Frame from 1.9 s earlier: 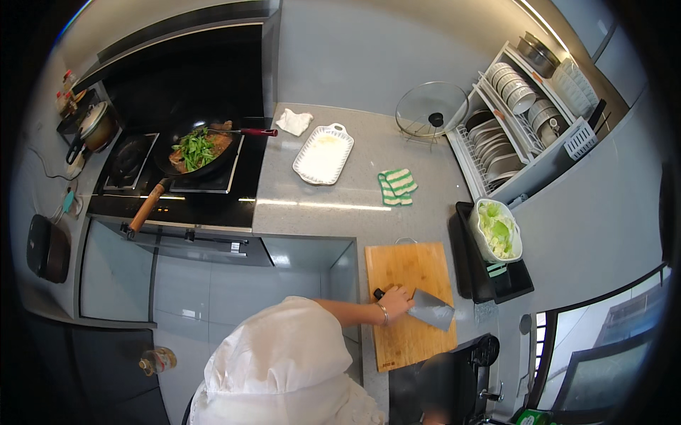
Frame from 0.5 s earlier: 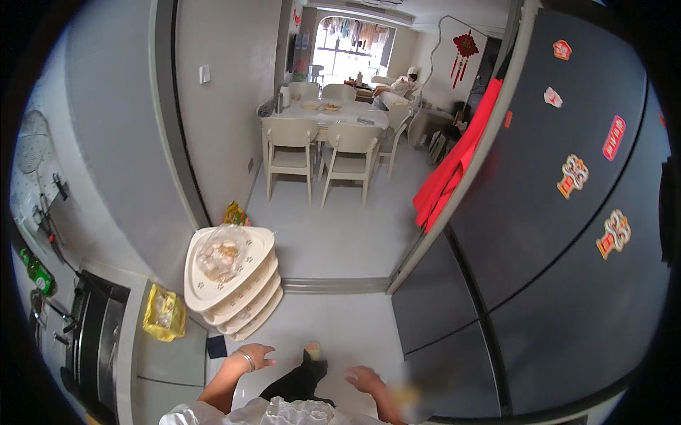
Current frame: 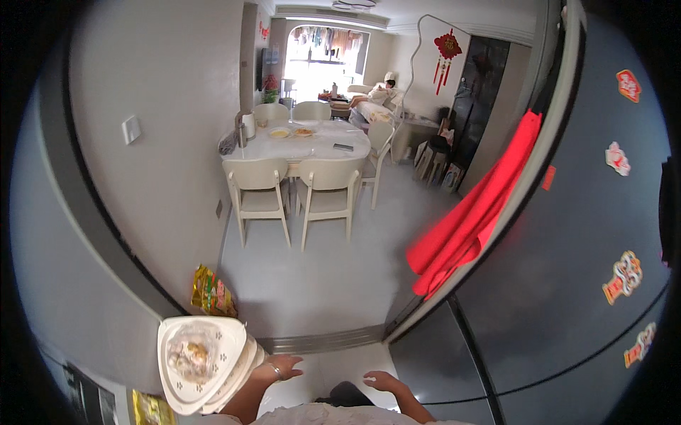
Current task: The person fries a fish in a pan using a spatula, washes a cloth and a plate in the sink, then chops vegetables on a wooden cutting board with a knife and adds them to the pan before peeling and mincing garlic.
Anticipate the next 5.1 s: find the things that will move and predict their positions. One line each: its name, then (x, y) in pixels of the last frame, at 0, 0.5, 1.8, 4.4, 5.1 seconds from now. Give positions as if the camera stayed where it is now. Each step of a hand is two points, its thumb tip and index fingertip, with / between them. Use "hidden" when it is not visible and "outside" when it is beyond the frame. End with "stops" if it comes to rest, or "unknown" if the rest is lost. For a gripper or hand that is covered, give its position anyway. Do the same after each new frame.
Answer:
left hand: (301, 372)/(299, 359) (285, 306)/(285, 308) (357, 290)/(357, 293) (367, 337)/(367, 331) (392, 380)/(388, 378)
right hand: (363, 383)/(363, 377) (364, 307)/(364, 308) (347, 161)/(348, 155) (299, 261)/(300, 260) (290, 418)/(293, 419)

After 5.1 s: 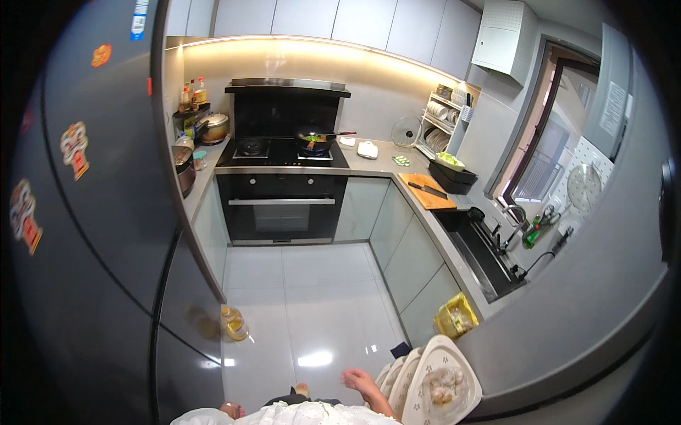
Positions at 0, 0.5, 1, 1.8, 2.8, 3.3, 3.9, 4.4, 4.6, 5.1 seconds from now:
metal spatula with red handle: (334, 134) (334, 134) (334, 134) (328, 138) (330, 122) (330, 128) (322, 128) (332, 123) (328, 125) (322, 133)
left hand: (234, 403)/(238, 405) (288, 307)/(289, 309) (272, 307)/(276, 310) (279, 258)/(279, 259) (284, 248)/(284, 250) (282, 249)/(283, 250) (284, 257)/(285, 258) (281, 251)/(282, 253) (279, 246)/(279, 248) (280, 257)/(281, 258)
right hand: (346, 374)/(342, 373) (369, 299)/(367, 300) (366, 206)/(364, 208) (349, 144)/(347, 138) (349, 129)/(347, 129) (350, 135)/(347, 135) (339, 133)/(335, 129) (351, 129)/(349, 126) (346, 131)/(343, 127) (339, 143)/(337, 139)

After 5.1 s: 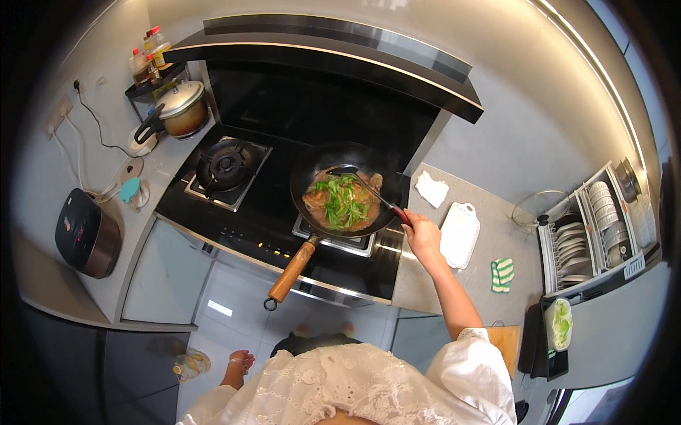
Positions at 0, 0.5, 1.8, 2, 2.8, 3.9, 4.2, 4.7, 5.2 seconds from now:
metal spatula with red handle: (375, 192) (385, 215) hidden hidden hidden hidden hidden hidden hidden
left hand: (245, 351)/(247, 350) (244, 336)/(245, 337) (367, 347)/(367, 347) (402, 376)/(402, 374) (467, 384)/(468, 383) outside outside outside outside
right hand: (406, 228)/(407, 212) (431, 251)/(437, 240) outside/(408, 421) outside (452, 420)/(454, 416) outside outside outside outside

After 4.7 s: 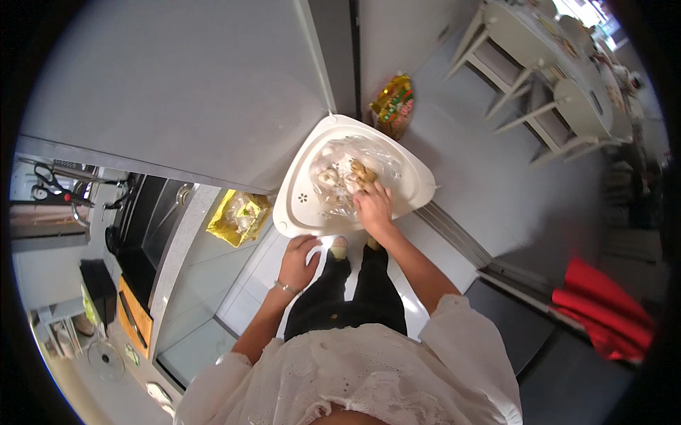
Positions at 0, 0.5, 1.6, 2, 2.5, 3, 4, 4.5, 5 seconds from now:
white garlic bulb: hidden hidden (258, 241) (243, 239) (239, 247) (227, 243) (215, 255) (213, 255) hidden
left hand: (317, 254)/(319, 244) (308, 258)/(308, 249) (241, 237)/(256, 235) (229, 238)/(236, 235) (224, 236)/(235, 238) (224, 235)/(225, 242) (200, 251)/(212, 247) (193, 242)/(213, 236) (205, 229)/(215, 224)
right hand: (358, 201)/(358, 201) (352, 181)/(349, 178) (246, 234)/(250, 236) (232, 228)/(236, 229) (234, 237)/(234, 233) (226, 230)/(230, 231) (220, 230)/(219, 222) (208, 252)/(206, 248) (206, 227)/(210, 228)

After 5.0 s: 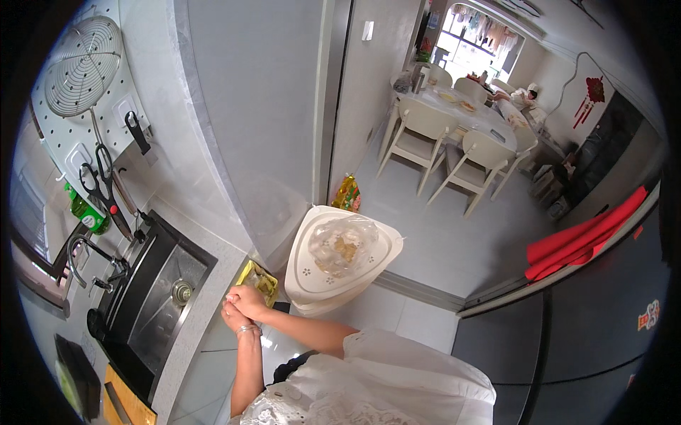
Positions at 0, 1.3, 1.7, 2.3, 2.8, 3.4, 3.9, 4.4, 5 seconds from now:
white garlic bulb: hidden (232, 327) (237, 320) (240, 326) (245, 322) (244, 323) (245, 320) (239, 320) (236, 324)
left hand: (225, 300)/(233, 297) (218, 324)/(225, 318) (223, 320)/(227, 314) (251, 327)/(236, 314) (256, 327)/(237, 317) (250, 322)/(239, 311) (249, 320)/(238, 313) (244, 320)/(232, 312) (248, 326)/(229, 315)
right hand: (230, 295)/(231, 298) (252, 282)/(252, 280) (234, 301)/(231, 301) (261, 287)/(260, 282) (254, 284)/(250, 280) (247, 295)/(244, 294) (242, 308)/(242, 310) (254, 289)/(252, 289) (258, 274)/(255, 273)

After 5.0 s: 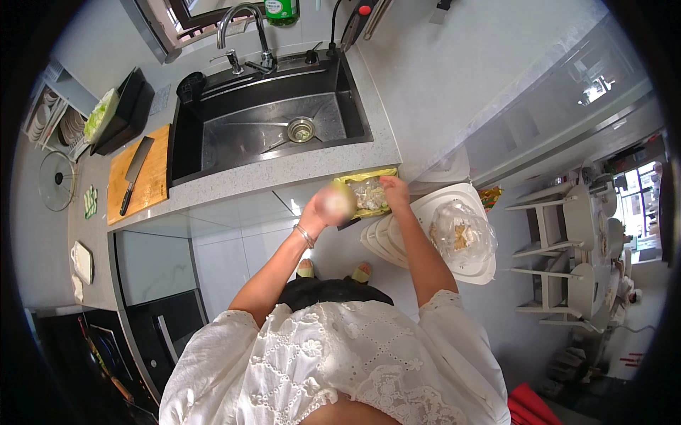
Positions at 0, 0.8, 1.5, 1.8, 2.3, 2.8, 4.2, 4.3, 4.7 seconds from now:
white garlic bulb: (335, 203) (340, 215) (333, 225) (329, 214) (392, 224) hidden hidden hidden hidden
garlic clove: hidden hidden hidden (354, 226) (422, 262) (463, 306) (218, 162) (216, 154) (235, 112)
left hand: (344, 215)/(338, 190) (354, 236)/(356, 212) (338, 241)/(338, 212) (332, 230)/(336, 198) (395, 230)/(402, 215) (451, 240)/(458, 225) (210, 158)/(217, 152) (212, 150)/(218, 145) (234, 106)/(237, 104)
right hand: (383, 183)/(381, 179) (343, 217)/(345, 215) (350, 233)/(348, 227) (362, 224)/(348, 215) (428, 265)/(422, 254) (467, 309)/(467, 300) (252, 134)/(252, 133) (262, 124)/(263, 123) (259, 80)/(260, 78)

